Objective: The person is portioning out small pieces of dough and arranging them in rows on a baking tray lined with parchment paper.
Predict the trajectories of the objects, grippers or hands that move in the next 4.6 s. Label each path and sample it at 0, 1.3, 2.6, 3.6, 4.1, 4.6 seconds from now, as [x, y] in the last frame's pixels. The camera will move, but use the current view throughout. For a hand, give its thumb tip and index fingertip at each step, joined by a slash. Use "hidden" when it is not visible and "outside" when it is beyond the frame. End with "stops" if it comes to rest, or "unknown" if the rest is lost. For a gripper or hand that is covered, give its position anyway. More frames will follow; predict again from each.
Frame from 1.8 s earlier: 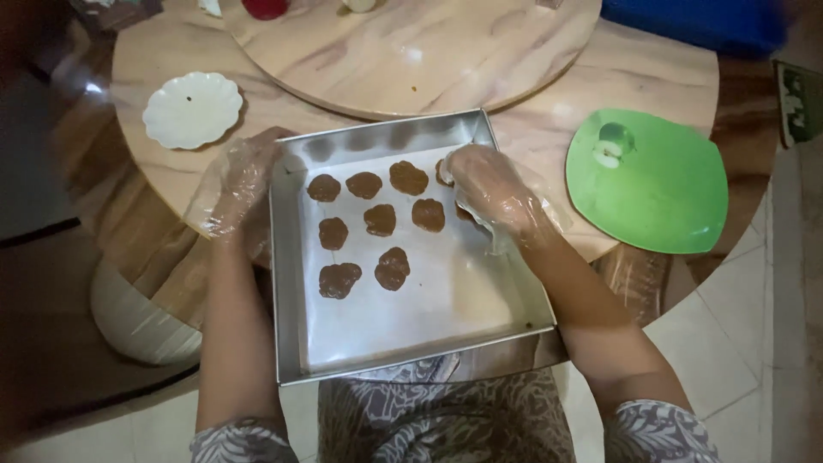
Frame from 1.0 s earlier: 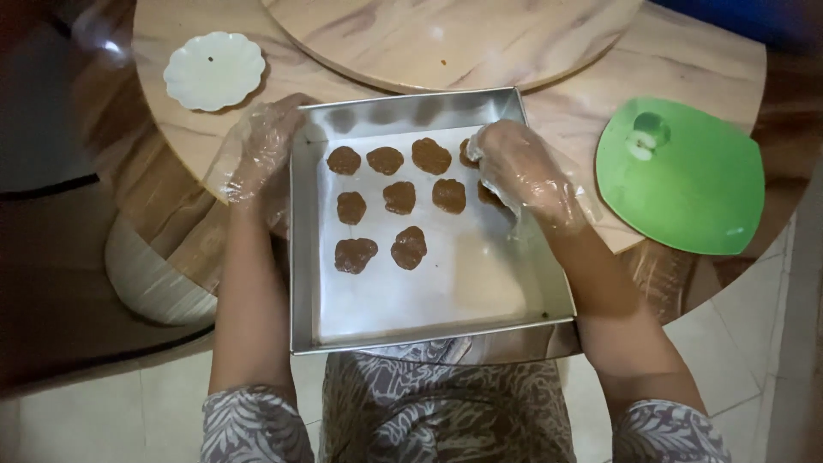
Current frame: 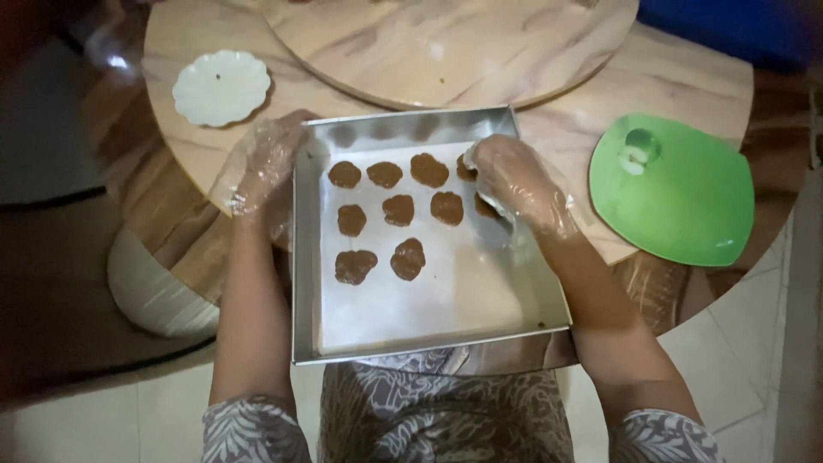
right hand: [482, 177]/[486, 169] [500, 200]/[503, 189] [507, 185]/[507, 189] [503, 160]/[507, 161] [506, 161]/[503, 167] [479, 173]/[492, 178]

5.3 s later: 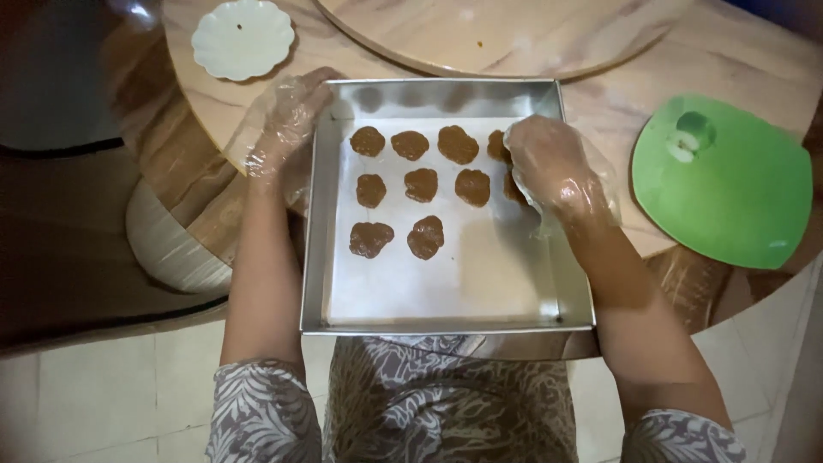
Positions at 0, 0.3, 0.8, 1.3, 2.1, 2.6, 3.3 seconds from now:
right hand: [528, 171]/[528, 191] [532, 174]/[525, 190] [533, 166]/[530, 173] [533, 149]/[522, 152] [535, 168]/[528, 170] [538, 167]/[534, 168] [539, 181]/[533, 192]

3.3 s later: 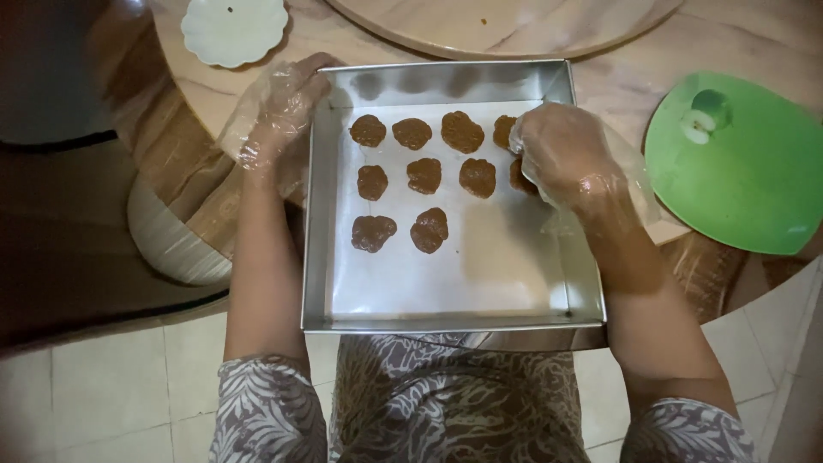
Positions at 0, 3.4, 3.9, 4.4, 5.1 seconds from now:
right hand: [548, 169]/[542, 181] [537, 143]/[531, 132] [555, 165]/[550, 158] [536, 128]/[528, 131] [536, 139]/[517, 140]

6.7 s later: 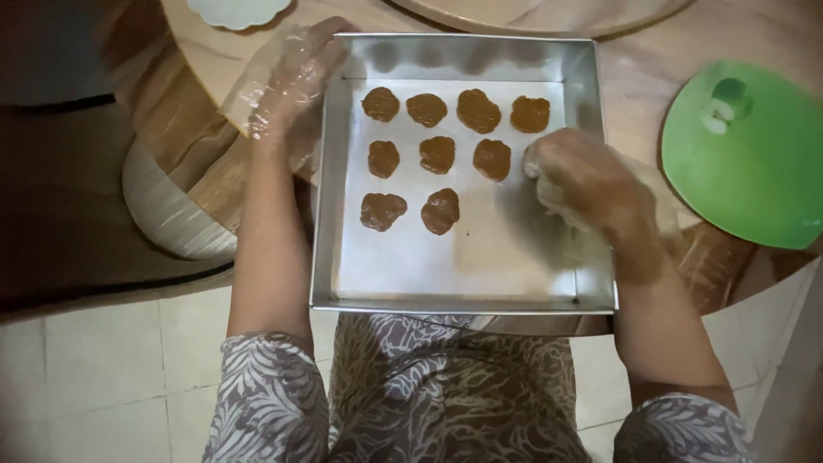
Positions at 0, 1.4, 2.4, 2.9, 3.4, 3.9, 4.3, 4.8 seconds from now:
brown dough piece: hidden [532, 168] [534, 164] [541, 160] [546, 154] [542, 157] stops
left hand: [342, 42]/[356, 45] [340, 62]/[356, 45] [343, 49]/[356, 39] [342, 46]/[359, 45] [340, 35]/[316, 13] [338, 39]/[355, 32] [337, 46]/[342, 43] [338, 41]/[351, 48]
right hand: [555, 168]/[548, 191] [529, 158]/[526, 162] [546, 170]/[544, 180] [585, 167]/[572, 169] [565, 155]/[555, 158] [565, 165]/[556, 145] [570, 163]/[581, 185] [583, 172]/[567, 178]

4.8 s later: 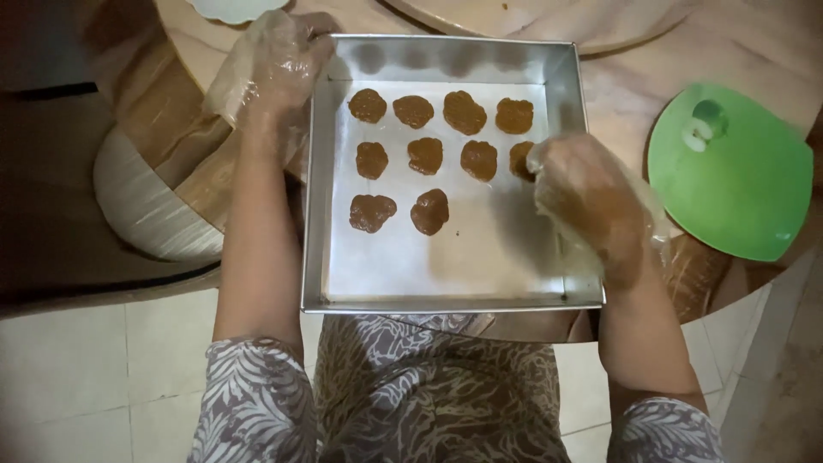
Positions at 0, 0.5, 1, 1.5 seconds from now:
right hand: [567, 176]/[551, 181] [552, 183]/[541, 192] [532, 176]/[519, 181] [535, 157]/[531, 160]

